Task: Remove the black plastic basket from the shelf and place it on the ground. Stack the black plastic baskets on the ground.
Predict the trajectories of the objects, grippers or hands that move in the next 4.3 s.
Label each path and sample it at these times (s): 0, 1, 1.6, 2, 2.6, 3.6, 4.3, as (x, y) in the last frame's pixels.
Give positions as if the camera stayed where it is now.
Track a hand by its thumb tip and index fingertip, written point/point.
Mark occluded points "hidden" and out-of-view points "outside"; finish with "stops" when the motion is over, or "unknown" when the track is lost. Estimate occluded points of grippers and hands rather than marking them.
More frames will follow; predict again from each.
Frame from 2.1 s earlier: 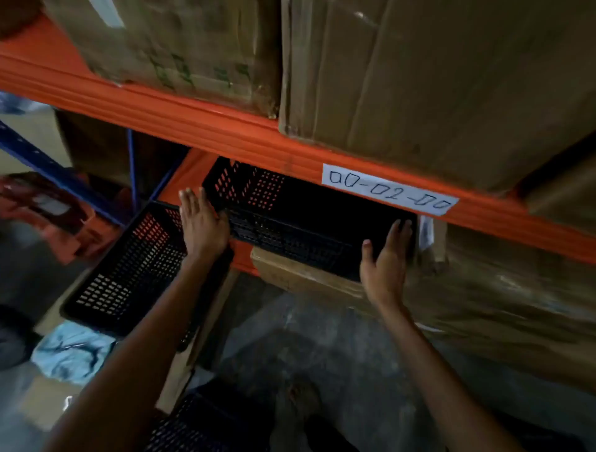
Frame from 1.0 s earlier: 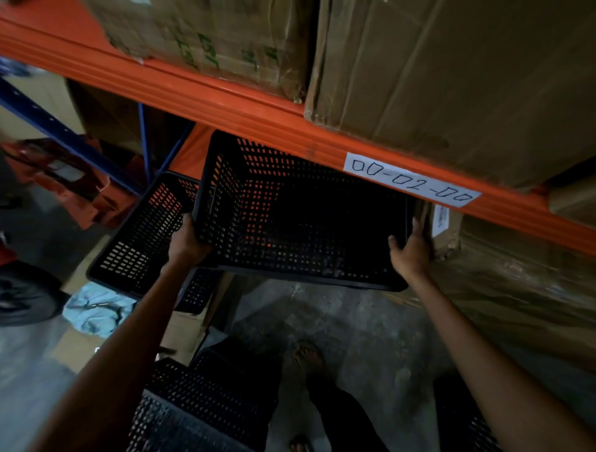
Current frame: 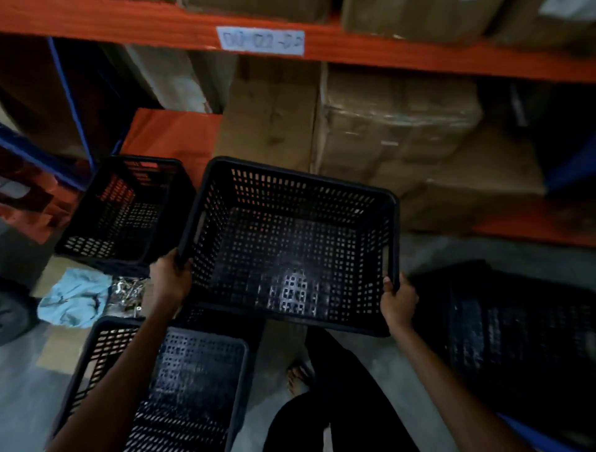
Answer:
black plastic basket: (291, 247) (339, 291) (339, 295) (353, 294) (353, 294) (353, 294) hidden
black plastic basket: (521, 349) (521, 349) (521, 349) (521, 349) (521, 349) (488, 325) (353, 294)
left hand: (189, 263)/(183, 259) (284, 301)/(275, 307) (289, 321)/(275, 314) (364, 384)/(353, 369) (468, 336)/(445, 330) (413, 300)/(399, 305) (294, 282)/(281, 291)
right hand: (388, 278)/(398, 274) (392, 310)/(397, 307) (389, 330)/(402, 314) (417, 399)/(427, 381) outside (584, 339)/(577, 343) (424, 299)/(428, 300)

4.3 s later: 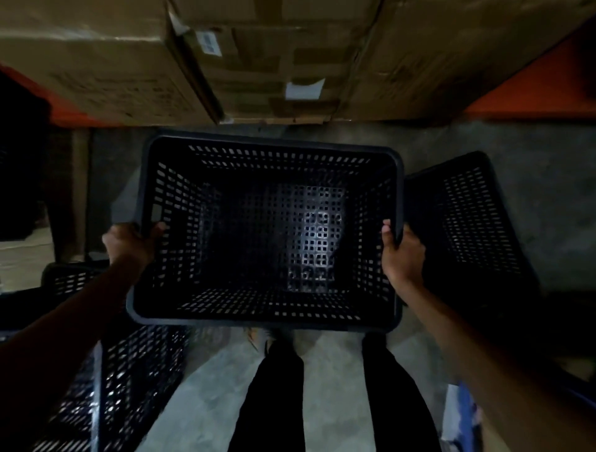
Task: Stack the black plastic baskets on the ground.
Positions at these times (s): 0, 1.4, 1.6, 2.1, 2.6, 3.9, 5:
black plastic basket: (270, 231) (281, 226) (281, 222) (283, 217) (277, 230) (278, 263) (268, 264)
left hand: (164, 224)/(145, 242) (160, 226)/(147, 239) (160, 223)/(146, 239) (159, 216)/(149, 236) (152, 224)/(140, 232) (156, 262)/(143, 264) (172, 291)/(151, 261)
right hand: (387, 224)/(395, 223) (380, 219)/(392, 219) (380, 215)/(390, 216) (381, 208)/(388, 210) (376, 226)/(395, 222) (381, 249)/(399, 242) (386, 281)/(409, 241)

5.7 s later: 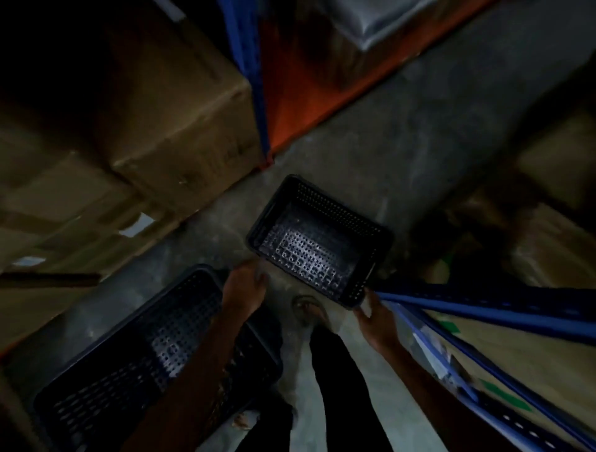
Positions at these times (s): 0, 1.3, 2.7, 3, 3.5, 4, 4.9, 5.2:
black plastic basket: (319, 242) (324, 198) (117, 401) (135, 395) (145, 394) (148, 391) (146, 387) (157, 385)
left hand: (263, 275)/(261, 267) (234, 177)/(221, 175) outside outside outside outside outside outside
right hand: (355, 307)/(367, 290) (424, 213)/(429, 215) (188, 316)/(213, 314) (190, 322)/(212, 306) (195, 331)/(217, 318) (191, 335)/(212, 331) (204, 356)/(188, 309) (208, 352)/(195, 309)

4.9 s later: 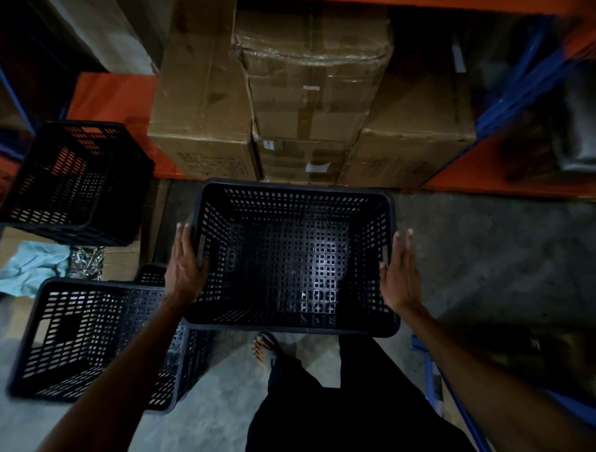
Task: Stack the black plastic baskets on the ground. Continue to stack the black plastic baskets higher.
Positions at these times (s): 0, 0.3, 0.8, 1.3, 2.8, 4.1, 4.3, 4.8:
black plastic basket: (98, 345) (98, 345) (98, 345) (98, 345) (106, 343) outside outside (196, 312)
left hand: (205, 256)/(185, 227) (210, 264)/(198, 228) (213, 263)/(201, 228) (174, 329)/(154, 299) (22, 365)/(2, 351) outside outside outside
right hand: (383, 263)/(400, 235) (381, 264)/(397, 238) (376, 261)/(389, 236) (293, 301)/(298, 266) (171, 358)/(200, 348) outside outside/(49, 299) (533, 281)/(526, 273)

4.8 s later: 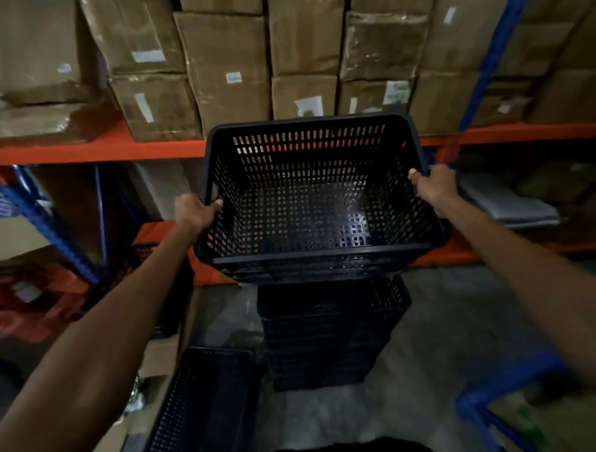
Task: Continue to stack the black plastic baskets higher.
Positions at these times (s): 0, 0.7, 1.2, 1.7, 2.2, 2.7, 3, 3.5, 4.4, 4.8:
black plastic basket: (317, 196) (338, 219) (337, 229) (337, 229) (342, 226) (339, 226) (338, 225) (342, 234) stops
black plastic basket: (205, 403) (205, 403) (205, 403) (205, 403) (205, 403) (205, 403) (205, 403) (205, 403) (205, 403) (202, 415)
left hand: (221, 199)/(208, 207) (259, 218)/(249, 221) (264, 224)/(250, 228) (264, 225)/(252, 229) (266, 212)/(256, 202) (270, 242)/(254, 206) (270, 241)/(255, 207) (169, 260)/(166, 261) outside outside
right hand: (411, 169)/(418, 180) (415, 198)/(422, 205) (407, 206)/(416, 204) (407, 207)/(415, 209) (404, 211)/(410, 204) (390, 230)/(410, 200) (389, 229)/(410, 202) (235, 194)/(234, 188) (206, 361)/(201, 348) (218, 354)/(226, 351)

